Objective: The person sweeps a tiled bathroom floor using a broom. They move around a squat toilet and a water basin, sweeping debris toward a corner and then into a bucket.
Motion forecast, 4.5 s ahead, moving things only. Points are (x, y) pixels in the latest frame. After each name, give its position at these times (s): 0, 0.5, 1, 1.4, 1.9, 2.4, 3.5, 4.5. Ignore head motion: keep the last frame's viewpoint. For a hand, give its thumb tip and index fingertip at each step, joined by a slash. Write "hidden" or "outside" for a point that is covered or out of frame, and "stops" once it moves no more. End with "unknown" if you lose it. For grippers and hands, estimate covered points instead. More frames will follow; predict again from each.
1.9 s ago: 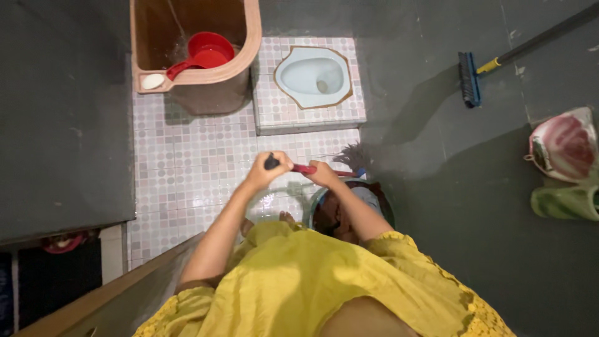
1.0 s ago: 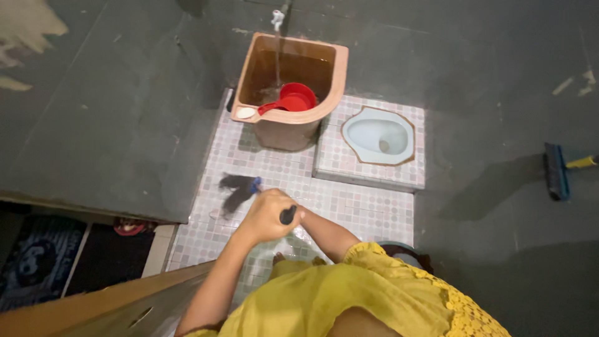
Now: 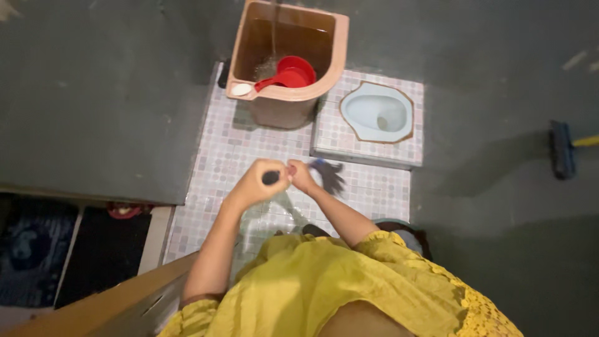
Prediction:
red-handled broom with dark bristles: (304, 170) (218, 151) (231, 119) (213, 69) (180, 87) (161, 113) (179, 121) (202, 110)
left hand: (289, 180)/(282, 182) (248, 149)/(238, 153) (239, 69)/(230, 77) (225, 81)/(218, 89) (179, 63)/(176, 72) (173, 50)/(169, 62) (225, 50)/(221, 54) (238, 60)/(233, 66)
right hand: (286, 171)/(292, 173) (223, 171)/(224, 172) (223, 123)/(221, 127) (210, 95)/(218, 94) (170, 114)/(162, 119) (165, 98)/(156, 104) (199, 114)/(189, 123) (216, 125)/(215, 128)

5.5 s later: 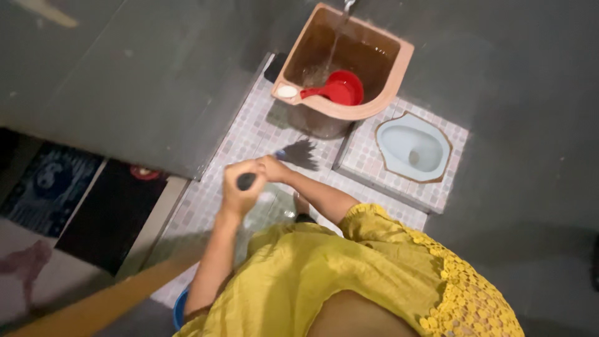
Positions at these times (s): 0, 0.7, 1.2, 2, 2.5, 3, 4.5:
red-handled broom with dark bristles: (271, 160) (342, 203) (425, 242) (311, 129) (369, 176) (379, 190) (345, 148)
left hand: (265, 171)/(264, 174) (398, 205)/(381, 202) (448, 229)/(430, 227) (383, 157)/(372, 153) (388, 167)/(382, 157) (383, 171)/(376, 164) (341, 130)/(341, 124)
right hand: (257, 173)/(257, 171) (330, 188)/(336, 177) (407, 226)/(406, 231) (310, 141)/(311, 142) (360, 173)/(362, 174) (369, 186)/(369, 190) (332, 147)/(339, 146)

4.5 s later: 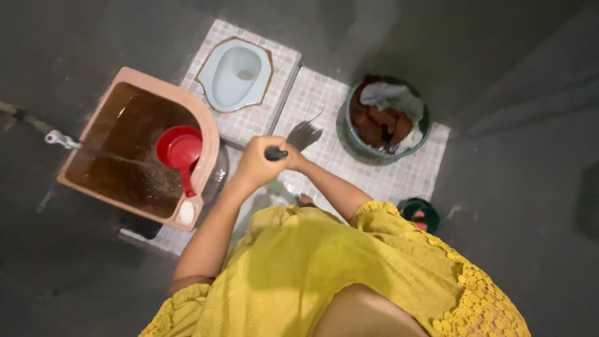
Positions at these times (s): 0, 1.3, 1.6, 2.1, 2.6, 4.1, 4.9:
red-handled broom with dark bristles: (285, 148) (380, 197) (365, 193) (361, 158) (429, 152) (384, 180) (342, 139)
left hand: (291, 155)/(282, 155) (374, 208)/(365, 204) (386, 207)/(380, 201) (395, 154)/(381, 149) (416, 168)/(407, 166) (394, 193)/(384, 187) (357, 180)/(354, 180)
right hand: (271, 161)/(268, 154) (360, 189)/(363, 189) (326, 183)/(328, 178) (340, 157)/(347, 153) (409, 160)/(413, 156) (374, 167)/(376, 171) (331, 144)/(331, 142)

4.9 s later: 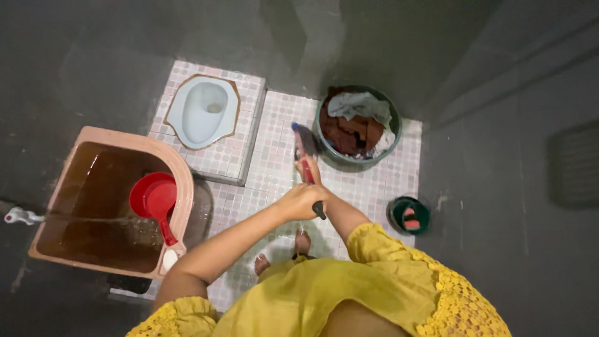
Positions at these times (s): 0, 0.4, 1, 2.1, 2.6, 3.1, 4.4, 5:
red-handled broom with dark bristles: (304, 164) (275, 154) (293, 226) (267, 252) (257, 269) outside (210, 234) (224, 284)
left hand: (321, 205)/(318, 206) (285, 187)/(284, 186) (243, 208)/(242, 214) (257, 283)/(251, 293) (200, 327)/outside outside (174, 263)/(171, 267) (226, 294)/(216, 298)
right hand: (298, 168)/(298, 166) (269, 163)/(272, 162) (283, 226)/(287, 226) (264, 249)/(267, 246) (240, 264)/(242, 265) (186, 335)/(179, 336) (204, 242)/(210, 238) (221, 275)/(221, 271)

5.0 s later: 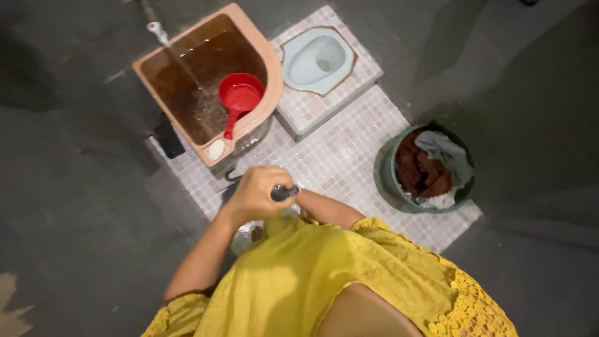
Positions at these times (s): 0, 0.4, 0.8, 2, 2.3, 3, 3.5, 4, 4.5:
red-handled broom with dark bristles: (271, 192) (371, 142) (352, 136) (382, 142) (349, 140) (217, 211) (301, 152) (360, 68) (328, 80)
left hand: (294, 194)/(285, 191) (362, 158)/(352, 159) (334, 149)/(329, 151) (370, 168)/(361, 164) (337, 139)/(327, 145) (235, 214)/(221, 221) (313, 140)/(303, 146) (355, 82)/(345, 88) (377, 103)/(363, 110)
right hand: (260, 188)/(260, 185) (354, 148)/(359, 149) (330, 147)/(333, 145) (361, 148)/(368, 145) (328, 142)/(334, 142) (212, 205)/(204, 205) (301, 152)/(304, 152) (340, 66)/(345, 75) (307, 86)/(314, 89)

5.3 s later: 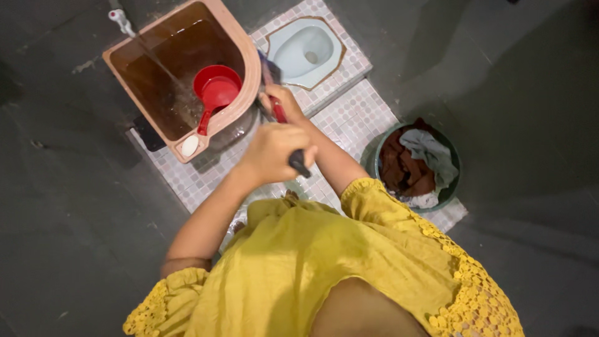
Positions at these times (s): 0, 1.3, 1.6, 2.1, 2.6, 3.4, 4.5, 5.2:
red-handled broom with dark bristles: (275, 103) (286, 144) (225, 188) (213, 178) (226, 200) (78, 244) (305, 146) (191, 194)
left hand: (310, 150)/(294, 154) (257, 140)/(251, 144) (217, 196)/(218, 195) (206, 187)/(197, 192) (156, 204)/(159, 209) (96, 266)/(89, 275) (265, 150)/(263, 153) (213, 189)/(203, 194)
right hand: (264, 93)/(271, 105) (269, 144)/(271, 144) (206, 179)/(206, 180) (220, 178)/(226, 175) (223, 191)/(230, 193) (98, 238)/(103, 232) (297, 148)/(302, 147) (197, 187)/(192, 186)

